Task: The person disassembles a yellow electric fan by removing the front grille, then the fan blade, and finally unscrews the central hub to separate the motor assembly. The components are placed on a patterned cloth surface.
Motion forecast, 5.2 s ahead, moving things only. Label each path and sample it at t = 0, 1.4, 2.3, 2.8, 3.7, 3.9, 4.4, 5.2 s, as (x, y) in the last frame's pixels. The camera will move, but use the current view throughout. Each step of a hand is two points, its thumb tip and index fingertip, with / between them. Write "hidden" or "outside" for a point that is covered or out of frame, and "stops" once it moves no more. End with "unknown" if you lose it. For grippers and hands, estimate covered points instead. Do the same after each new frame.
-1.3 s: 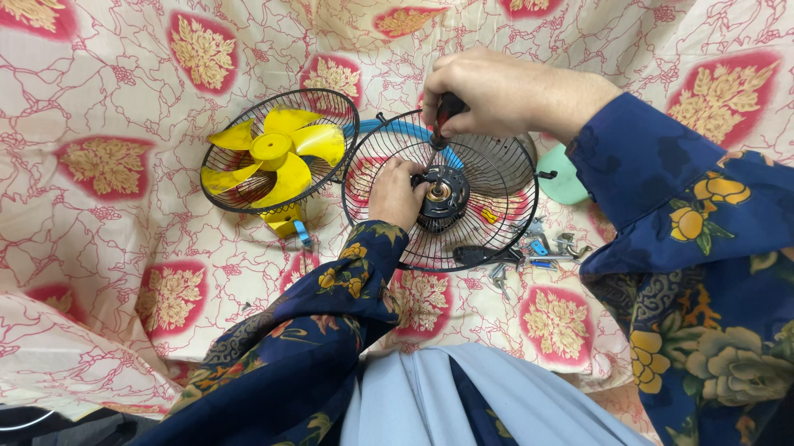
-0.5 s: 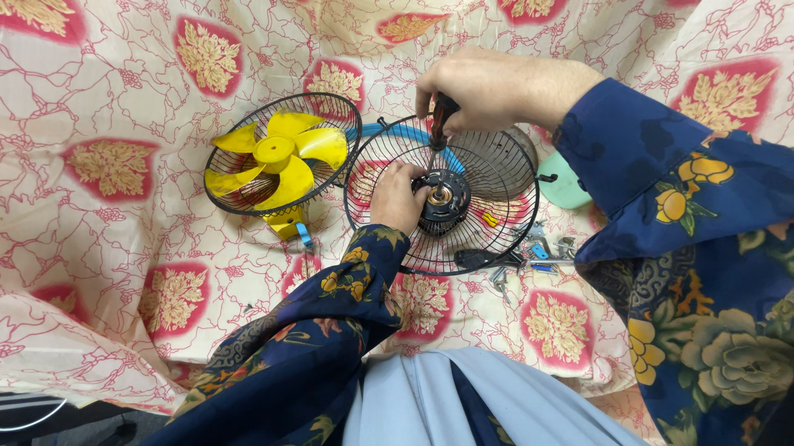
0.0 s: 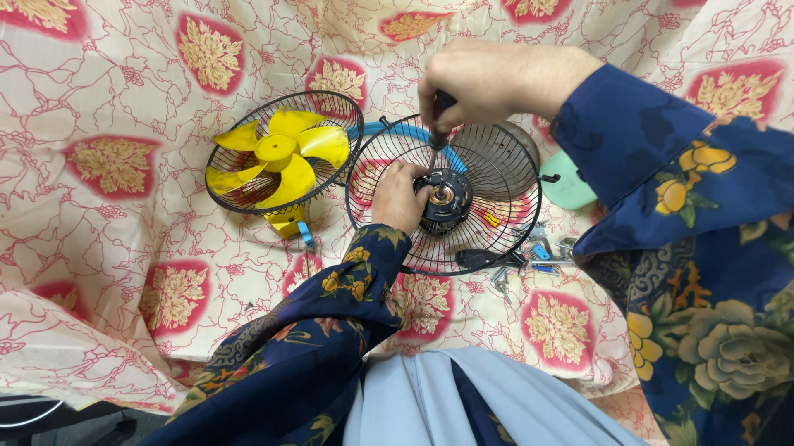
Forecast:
black and red screwdriver: (439, 135) (439, 138) (433, 138) (435, 140) (440, 139) (447, 140) (459, 149) (475, 182)
right hand: (448, 130)/(432, 119) (436, 126)/(434, 115) (444, 130)/(415, 116) (449, 135)/(426, 129) (436, 139)/(425, 105) (433, 117)/(456, 105) (491, 142)/(467, 136) (484, 217)/(494, 190)

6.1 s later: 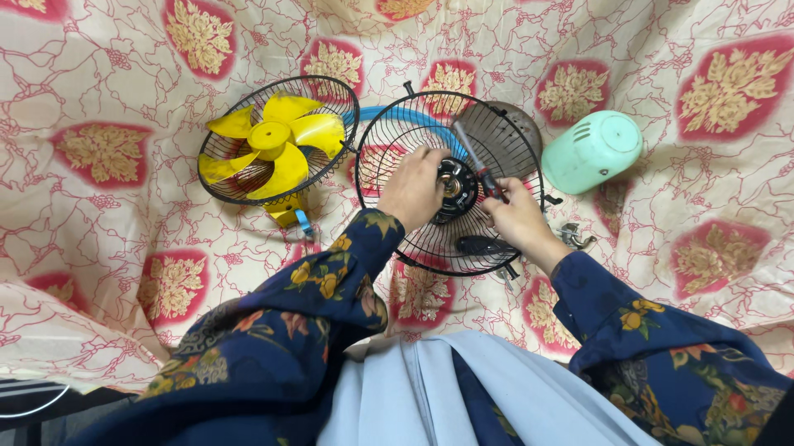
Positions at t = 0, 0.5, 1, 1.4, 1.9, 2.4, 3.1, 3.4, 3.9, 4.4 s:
black and red screwdriver: (481, 167) (482, 168) (482, 159) (481, 159) (480, 157) (501, 149) (491, 154) (490, 159) (476, 157) (483, 158)
left hand: (439, 185)/(446, 155) (451, 174)/(447, 170) (446, 187)/(446, 172) (443, 194)/(446, 171) (445, 198)/(431, 165) (459, 198)/(457, 185) (460, 202)/(456, 197) (457, 201)/(455, 195) (465, 214)/(456, 193) (466, 216)/(459, 194)
right hand: (484, 199)/(490, 186) (469, 196)/(473, 191) (453, 201)/(477, 187) (454, 197)/(474, 184) (455, 198)/(476, 186) (469, 180)/(488, 178) (464, 198)/(481, 185) stops

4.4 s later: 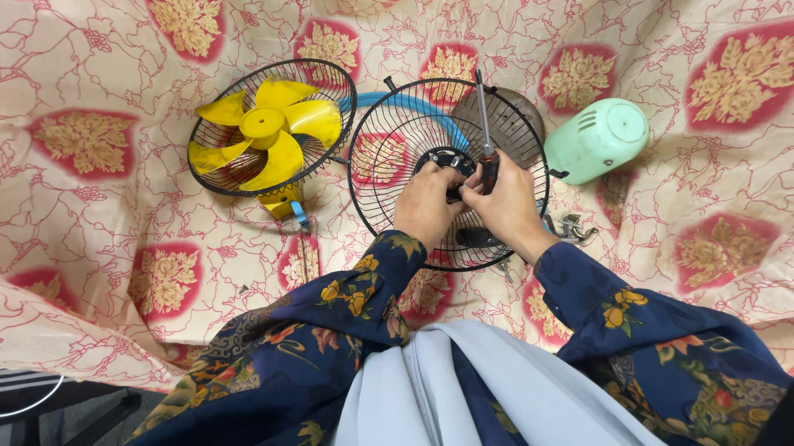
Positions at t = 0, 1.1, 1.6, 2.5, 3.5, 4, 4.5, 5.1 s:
black and red screwdriver: (488, 147) (512, 151) (506, 161) (497, 167) (502, 176) (496, 177) (493, 179) (492, 157)
left hand: (468, 206)/(462, 184) (470, 184)/(469, 179) (471, 184)/(464, 183) (468, 185)/(465, 177) (470, 187)/(470, 182) (468, 190)/(468, 183) stops
right hand: (463, 188)/(479, 176) (481, 172)/(498, 181) (477, 184)/(495, 187) (476, 190)/(486, 184) (479, 195)/(489, 193) (474, 198)/(486, 194) (474, 201)/(484, 197) (465, 190)/(483, 179)

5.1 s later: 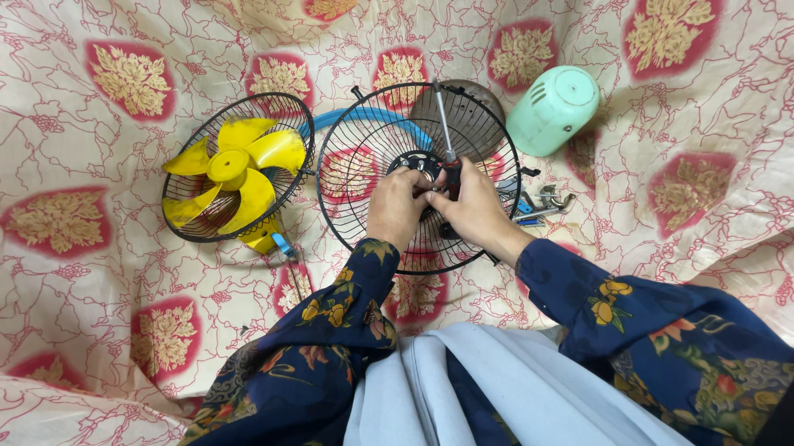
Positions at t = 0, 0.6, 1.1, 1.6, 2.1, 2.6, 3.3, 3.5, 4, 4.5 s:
black and red screwdriver: (450, 156) (449, 148) (446, 150) (439, 146) (452, 141) (451, 146) (447, 147) (448, 143) (446, 147) (439, 144)
right hand: (433, 193)/(448, 178) (428, 190)/(448, 172) (429, 187)/(444, 172) (427, 183)/(441, 168) (436, 174)/(447, 170) (434, 178)/(448, 173) (429, 184)/(443, 174) stops

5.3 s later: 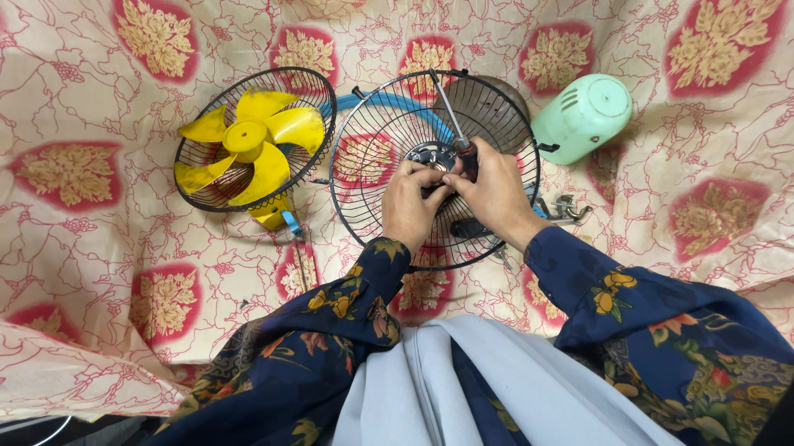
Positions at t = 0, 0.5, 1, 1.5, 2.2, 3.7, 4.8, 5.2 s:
black and red screwdriver: (463, 142) (471, 143) (465, 139) (468, 140) (472, 143) (599, 149) (570, 162) (571, 163)
left hand: (449, 188)/(443, 177) (449, 185)/(440, 184) (453, 184)/(447, 174) (451, 184)/(440, 183) (454, 184)/(450, 175) (449, 185)/(439, 175) (376, 202)/(373, 190) (374, 197)/(372, 183)
right hand: (447, 177)/(462, 165) (447, 179)/(470, 164) (453, 175)/(467, 166) (449, 177)/(468, 168) (458, 178)/(470, 168) (561, 179)/(581, 173) (528, 186)/(548, 181) (526, 188)/(548, 185)

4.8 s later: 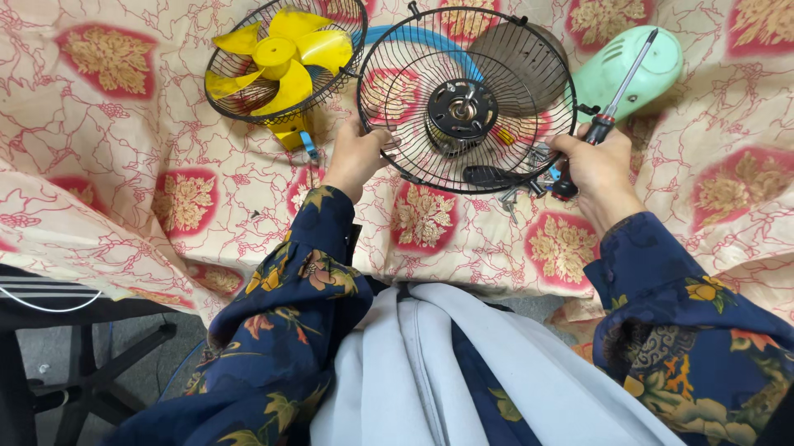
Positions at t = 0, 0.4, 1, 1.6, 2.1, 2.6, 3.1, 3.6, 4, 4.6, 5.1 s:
black and red screwdriver: (605, 118) (607, 118) (588, 124) (613, 95) (569, 93) (527, 67) (496, 59) (492, 61) (487, 60) (484, 60) (482, 68)
left hand: (386, 133)/(385, 121) (385, 127)/(385, 112) (383, 116)/(381, 103) (464, 101)/(397, 42) (470, 103)/(458, 52) (450, 80)/(460, 71) (456, 81)/(453, 77) (459, 80)/(458, 77) (457, 81)/(453, 77) (467, 100)/(462, 78) (465, 91)/(465, 74)
right hand: (553, 139)/(577, 137) (551, 141)/(575, 141) (539, 142)/(559, 147) (564, 103)/(579, 124) (527, 113)/(541, 126) (484, 107)/(504, 100) (465, 87)/(485, 74) (466, 84)/(490, 78) (470, 86)/(476, 75) (464, 85)/(482, 80) (467, 89)/(483, 75)

